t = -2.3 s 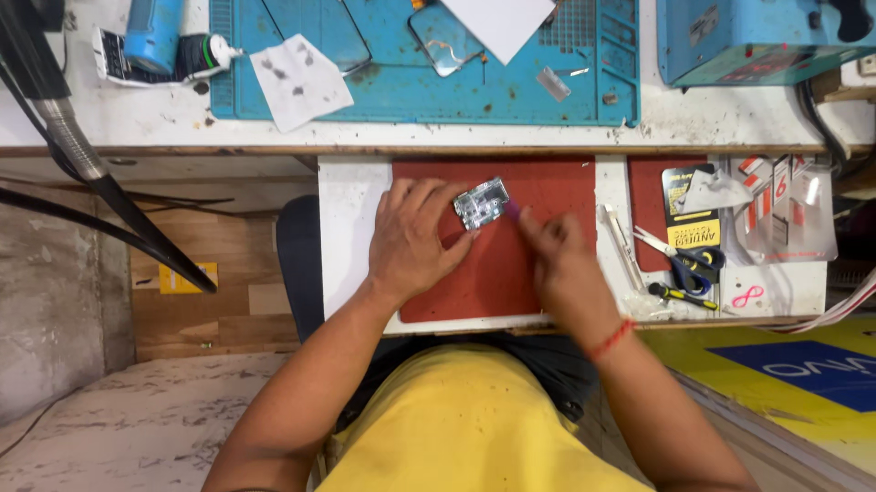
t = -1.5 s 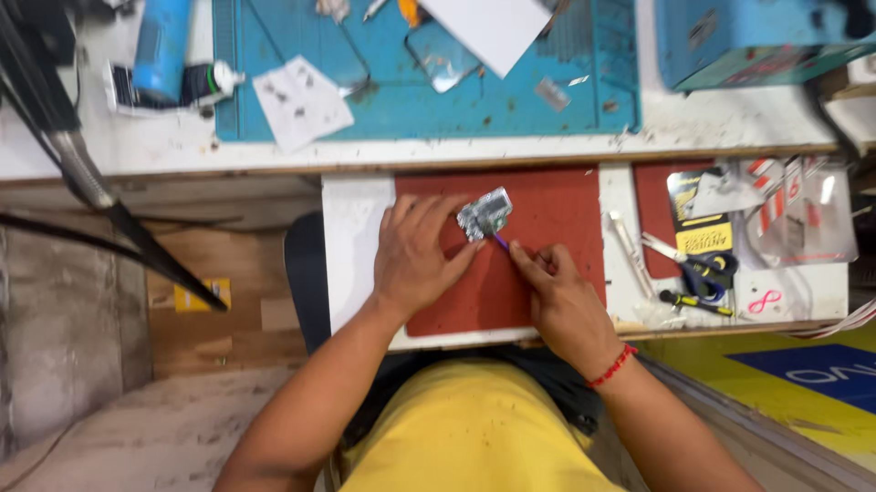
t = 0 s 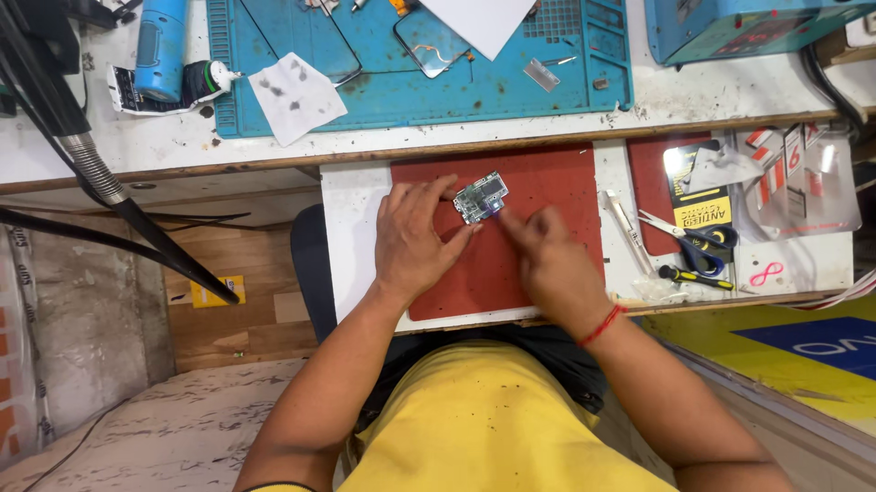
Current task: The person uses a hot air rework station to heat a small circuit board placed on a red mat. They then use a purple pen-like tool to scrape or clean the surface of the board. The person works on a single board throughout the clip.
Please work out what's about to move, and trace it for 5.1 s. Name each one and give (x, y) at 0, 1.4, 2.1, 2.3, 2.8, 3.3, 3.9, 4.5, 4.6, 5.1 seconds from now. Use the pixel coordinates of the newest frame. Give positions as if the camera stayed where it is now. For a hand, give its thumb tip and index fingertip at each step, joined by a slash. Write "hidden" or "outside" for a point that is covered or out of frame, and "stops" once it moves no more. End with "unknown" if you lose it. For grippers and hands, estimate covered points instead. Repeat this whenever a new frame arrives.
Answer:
purple-handled brush: (495, 210) (487, 225) (485, 224) (486, 225) (484, 218) (512, 207) (471, 231) (498, 205) (477, 225) (489, 210)
right hand: (528, 248)/(504, 211) (539, 258)/(509, 219) (524, 262)/(502, 223) (529, 256)/(500, 219) (524, 256)/(494, 217) (543, 252)/(519, 215) (514, 269)/(489, 224) (524, 252)/(493, 208) (523, 255)/(490, 213) (517, 249)/(485, 211)

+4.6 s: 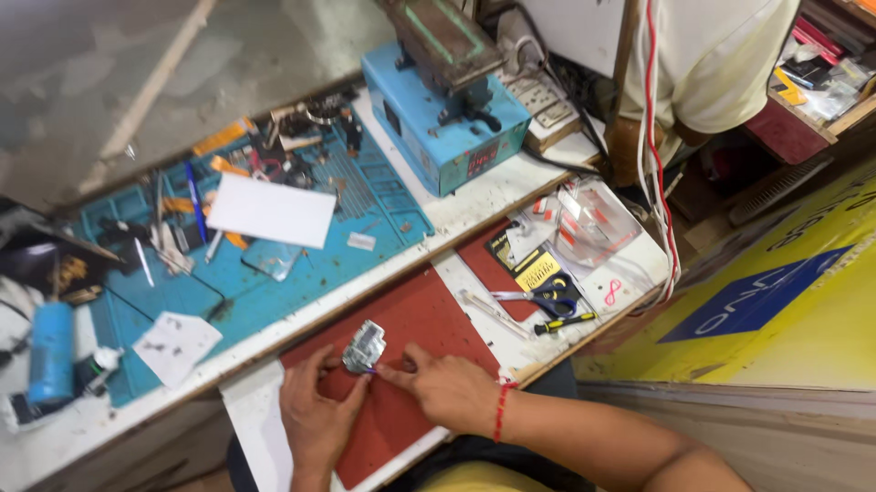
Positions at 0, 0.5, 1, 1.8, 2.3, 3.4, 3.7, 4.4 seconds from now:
purple-handled brush: (372, 369) (378, 352) (375, 334) (378, 356) (384, 327) (386, 338) (379, 372) (374, 360)
right hand: (420, 377)/(380, 354) (414, 374)/(377, 354) (416, 372)/(381, 348) (430, 365)/(386, 347) (425, 358)/(391, 337) (434, 364)/(388, 350) (434, 369)/(389, 356) (422, 376)/(386, 359)

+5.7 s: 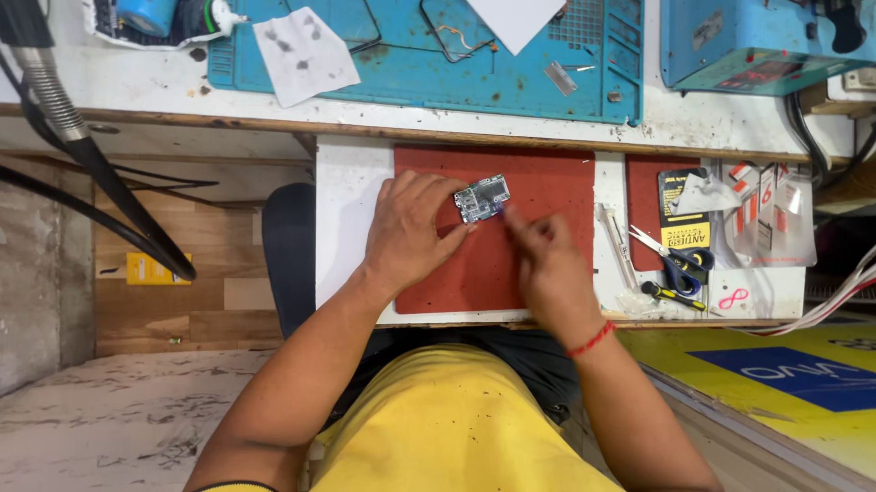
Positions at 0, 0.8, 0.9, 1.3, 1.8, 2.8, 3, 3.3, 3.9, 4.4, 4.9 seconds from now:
purple-handled brush: (501, 208) (497, 224) (508, 199) (488, 222) (500, 202) (504, 216) (499, 199) (477, 225) (479, 217) (479, 219) (504, 205)

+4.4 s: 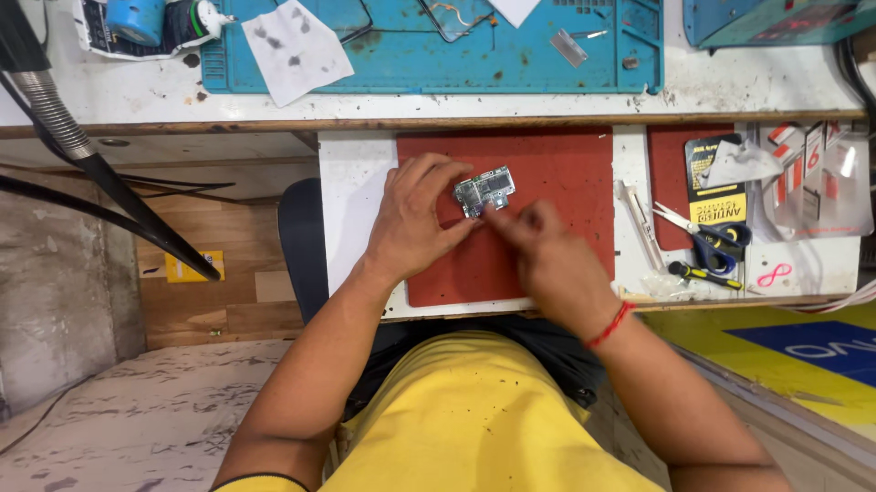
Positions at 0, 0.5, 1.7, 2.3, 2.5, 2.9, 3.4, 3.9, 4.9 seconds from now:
purple-handled brush: (483, 208) (510, 191) (496, 216) (517, 196) (516, 194) (521, 194) (517, 201) (506, 203) (479, 219)
right hand: (530, 245)/(494, 205) (538, 248)/(506, 207) (527, 256)/(499, 209) (536, 246)/(521, 205) (533, 247)/(517, 205) (538, 246)/(519, 205) (537, 242)/(524, 203) (544, 255)/(513, 211) (522, 250)/(498, 212)

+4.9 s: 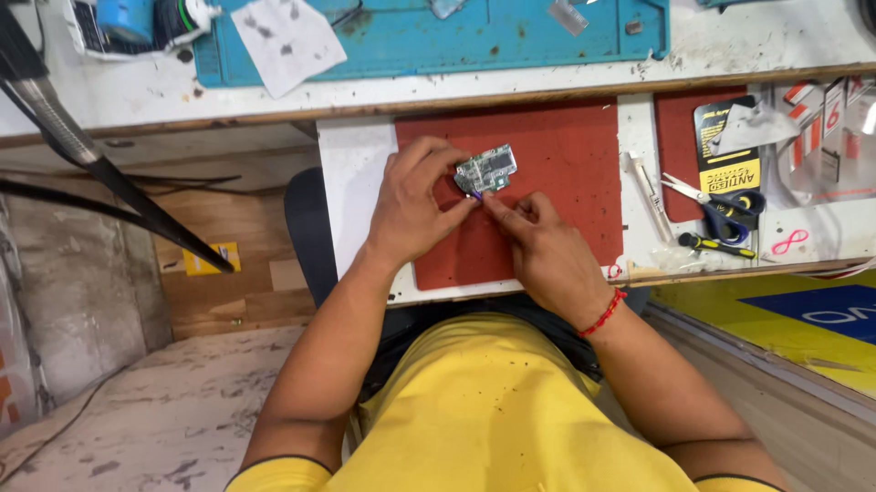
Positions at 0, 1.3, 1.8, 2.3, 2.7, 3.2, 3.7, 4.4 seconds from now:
purple-handled brush: (476, 195) (484, 170) (478, 232) (480, 194) (479, 187) (486, 186) (508, 173) (506, 154)
small circuit board: (486, 171) (406, 225) (406, 225) (480, 167) stops
left hand: (478, 203)/(469, 153) outside (528, 362)/(520, 309) (468, 200)/(450, 157) stops
right hand: (522, 225)/(495, 188) (518, 211)/(494, 184) (513, 262)/(491, 232) (525, 228)/(497, 185) (533, 227)/(497, 181) (519, 217)/(492, 179) (540, 221)/(511, 180) (538, 202)/(512, 163)

